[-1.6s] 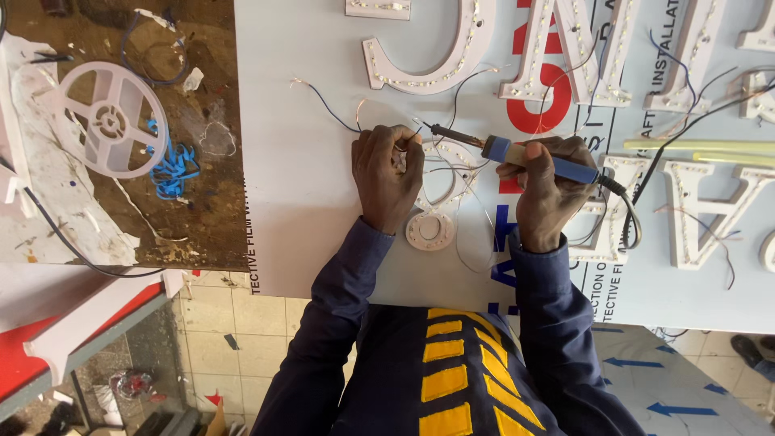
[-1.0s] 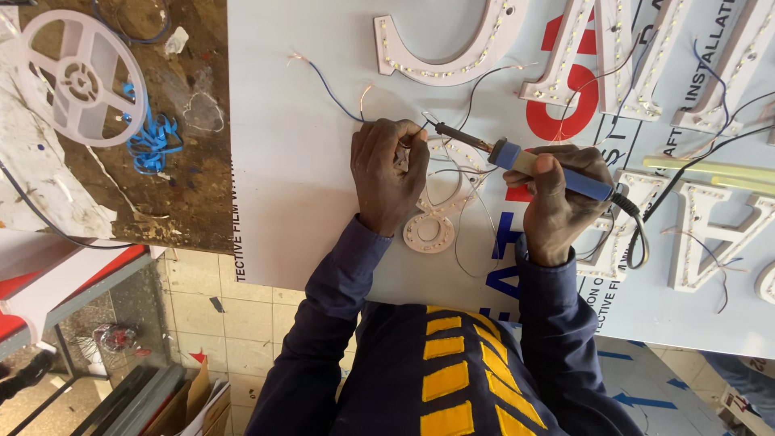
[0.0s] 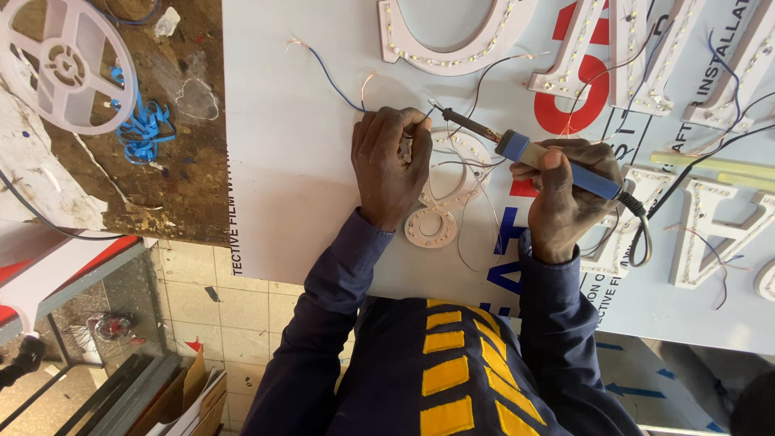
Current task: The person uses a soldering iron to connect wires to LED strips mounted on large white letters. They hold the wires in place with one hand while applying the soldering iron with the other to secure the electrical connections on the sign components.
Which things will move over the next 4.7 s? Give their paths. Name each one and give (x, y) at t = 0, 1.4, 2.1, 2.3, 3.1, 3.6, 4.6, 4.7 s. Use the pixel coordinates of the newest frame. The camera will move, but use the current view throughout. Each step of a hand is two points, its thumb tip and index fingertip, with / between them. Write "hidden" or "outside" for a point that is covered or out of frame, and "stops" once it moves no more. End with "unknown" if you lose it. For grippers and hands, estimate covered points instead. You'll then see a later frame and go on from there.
right hand: (548, 155)/(550, 155) (536, 166)/(547, 159) (532, 166)/(546, 160) (534, 168)/(546, 162) (530, 169)/(546, 161) (531, 173)/(548, 165) stops

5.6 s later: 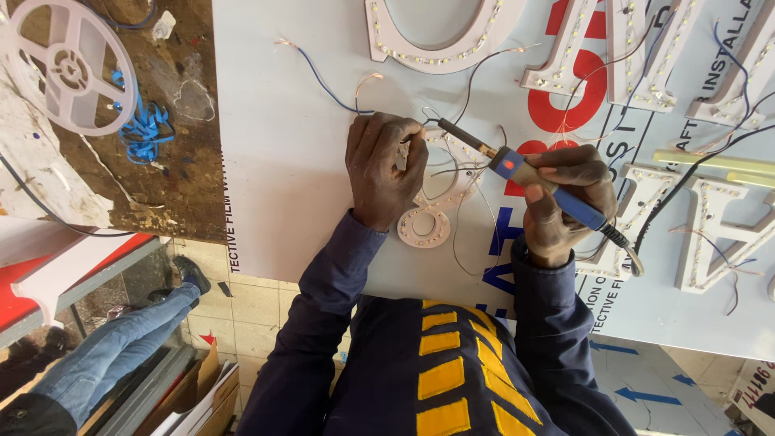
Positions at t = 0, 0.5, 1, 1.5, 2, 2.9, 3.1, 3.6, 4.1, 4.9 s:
left hand: (415, 127)/(424, 131) (417, 127)/(424, 132) (420, 128)/(426, 133) (421, 130)/(429, 131) (426, 133)/(433, 138) (427, 128)/(426, 129) (429, 130)/(428, 133) (427, 130)/(429, 132) (433, 129)/(435, 131) (441, 126)/(442, 129)

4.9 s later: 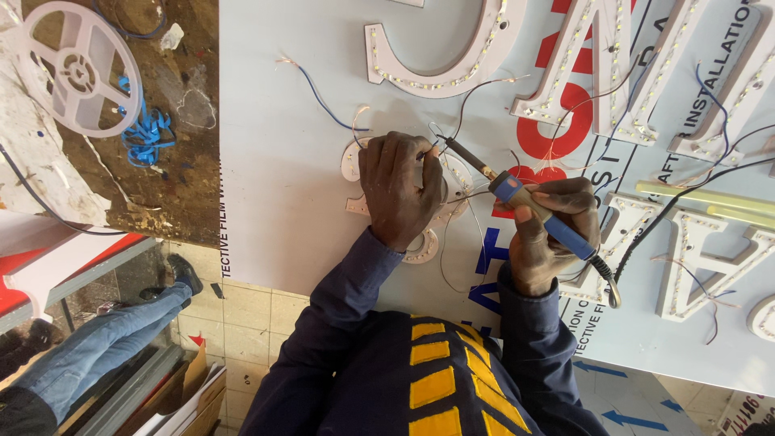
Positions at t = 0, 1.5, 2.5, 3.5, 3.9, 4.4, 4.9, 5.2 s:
blue and grey soldering iron: (519, 197) (512, 200) (517, 202) (511, 200) (506, 196) (504, 196) (503, 197) (525, 189)
left hand: (433, 147)/(433, 150) (426, 145)/(429, 149) (423, 145)/(428, 150) stops
right hand: (516, 206)/(535, 203) (511, 212)/(528, 204) (515, 216)/(535, 206) (506, 212)/(526, 205) (499, 208)/(520, 201) (497, 209)/(519, 201) (498, 211)/(518, 203) (523, 201)/(543, 191)

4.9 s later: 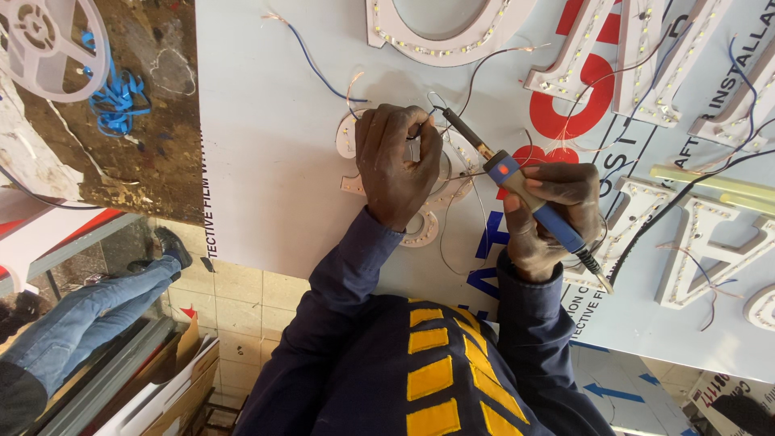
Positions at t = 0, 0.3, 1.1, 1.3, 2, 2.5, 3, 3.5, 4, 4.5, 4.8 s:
blue and grey soldering iron: (513, 180) (538, 173) (544, 145) (531, 150) (544, 145) (562, 158) (533, 186) stops
right hand: (508, 195)/(529, 187) (536, 186)/(558, 176) (558, 147)/(567, 150) (556, 145)/(565, 148) (551, 142)/(566, 147) (570, 153)/(570, 152) (529, 183)/(545, 185) (531, 181)/(545, 178) (526, 185)/(543, 187) stops

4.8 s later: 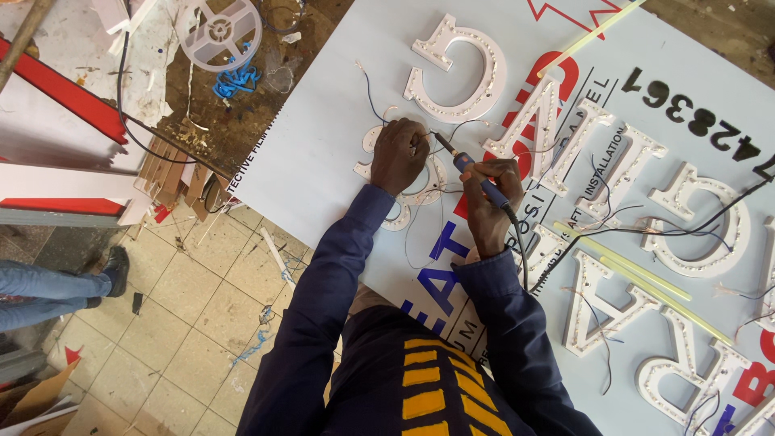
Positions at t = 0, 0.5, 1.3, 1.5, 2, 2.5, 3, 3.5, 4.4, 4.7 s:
blue and grey soldering iron: (471, 170) (472, 169) (470, 171) (471, 172) (505, 166) (484, 211) (492, 210) (479, 167) (489, 167) (489, 161)
short blue wire with stripped ends: (384, 115) (384, 116) (385, 116) (385, 117) hidden hidden hidden (402, 109) (415, 97) (413, 98)
left hand: (423, 139)/(423, 137) (424, 140)/(423, 139) (425, 141)/(425, 139) (424, 140)/(425, 138) (399, 143)/(406, 140) (367, 167)/(369, 166) (352, 150)/(359, 148) (403, 137)/(409, 136) (419, 124)/(422, 120) (419, 127)/(420, 125)
right hand: (468, 170)/(476, 171) (468, 169)/(477, 172) (469, 171)/(478, 175) (469, 170)/(475, 173) (504, 165)/(508, 163) (487, 210)/(490, 206) (496, 208)/(499, 204) (479, 164)/(483, 162) (487, 171)/(500, 173) (492, 165)/(501, 166)

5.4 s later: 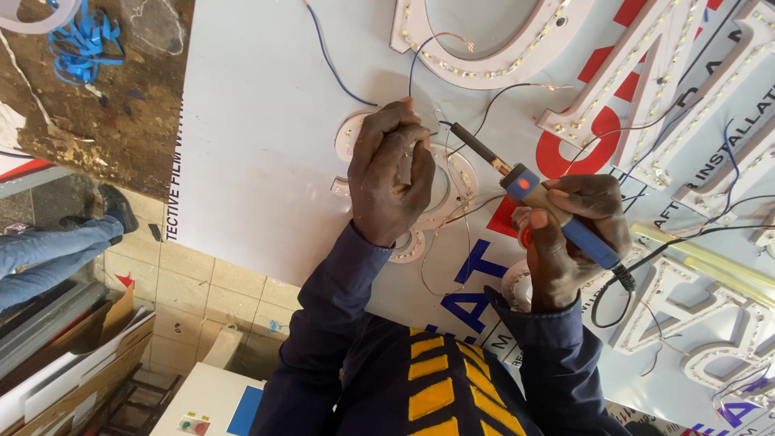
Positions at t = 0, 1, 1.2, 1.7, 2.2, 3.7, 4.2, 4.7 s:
right hand: (534, 210)/(557, 197) (537, 214)/(552, 205) (534, 216)/(548, 203) (532, 216)/(547, 205) (529, 215)/(546, 208) (526, 214)/(542, 210) (525, 211)/(541, 210) (531, 216)/(549, 209)

